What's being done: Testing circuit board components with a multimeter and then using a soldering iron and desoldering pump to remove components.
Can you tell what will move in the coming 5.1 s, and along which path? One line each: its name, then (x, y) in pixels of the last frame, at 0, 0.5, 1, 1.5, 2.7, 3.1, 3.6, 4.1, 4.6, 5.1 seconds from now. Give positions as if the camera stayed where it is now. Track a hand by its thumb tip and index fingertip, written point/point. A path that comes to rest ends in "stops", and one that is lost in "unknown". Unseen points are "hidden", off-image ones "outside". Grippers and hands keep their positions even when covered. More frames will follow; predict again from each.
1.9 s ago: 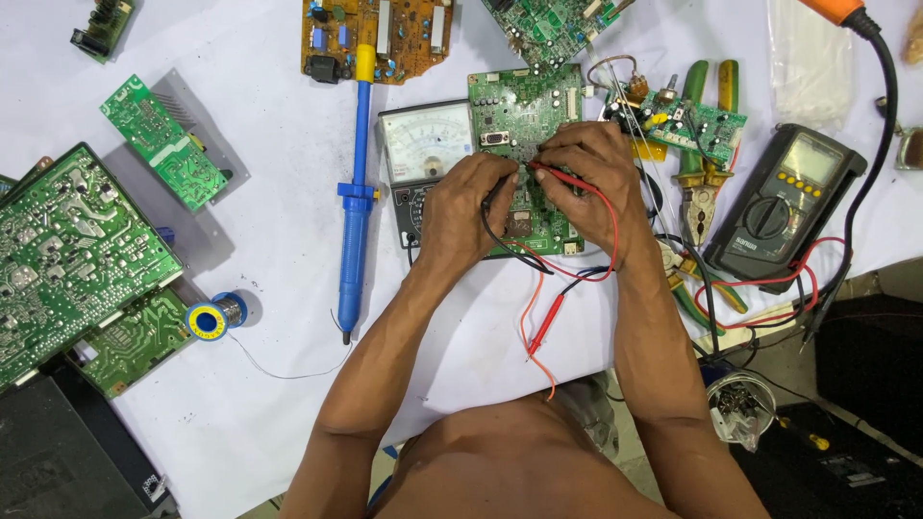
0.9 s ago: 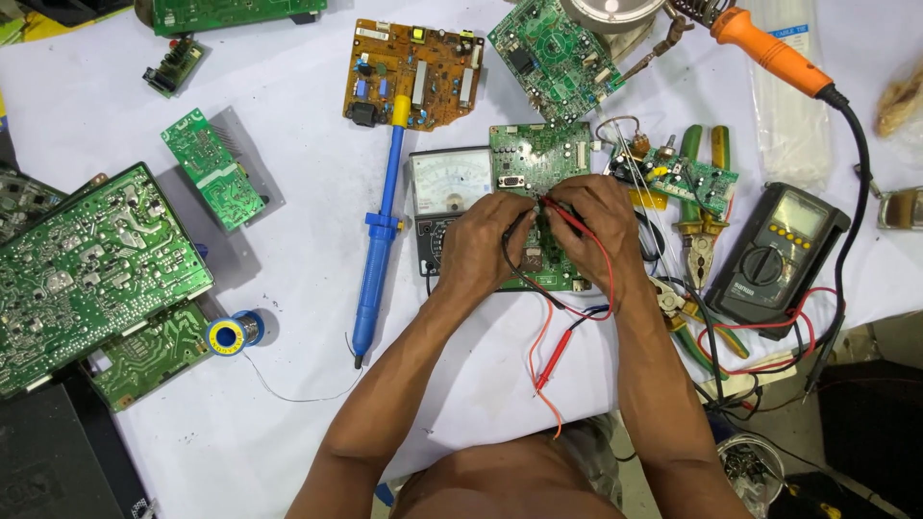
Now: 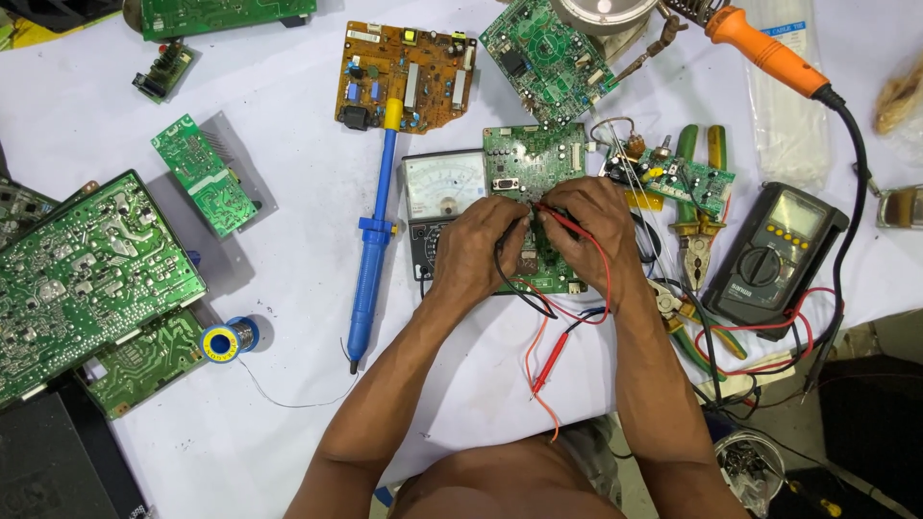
black multimeter probe: (509, 231) (518, 248) (529, 256) (517, 245) (508, 236) stops
left hand: (523, 220)/(530, 214) (527, 225)/(528, 227) (532, 233)/(526, 238) (526, 225)/(531, 216) stops

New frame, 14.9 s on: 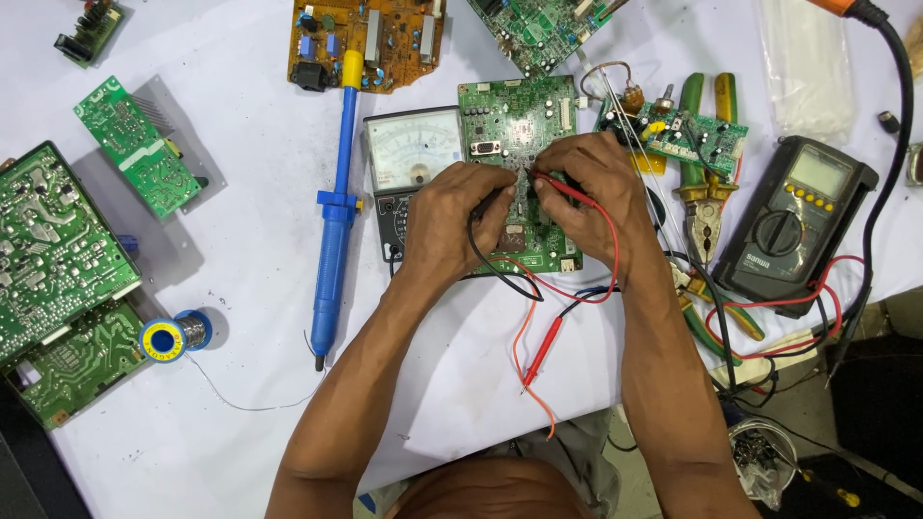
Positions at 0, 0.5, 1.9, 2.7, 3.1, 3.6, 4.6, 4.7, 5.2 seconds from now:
right hand: (536, 178)/(538, 170) (533, 176)/(537, 169) (528, 179)/(532, 167) (527, 176)/(527, 157) stops

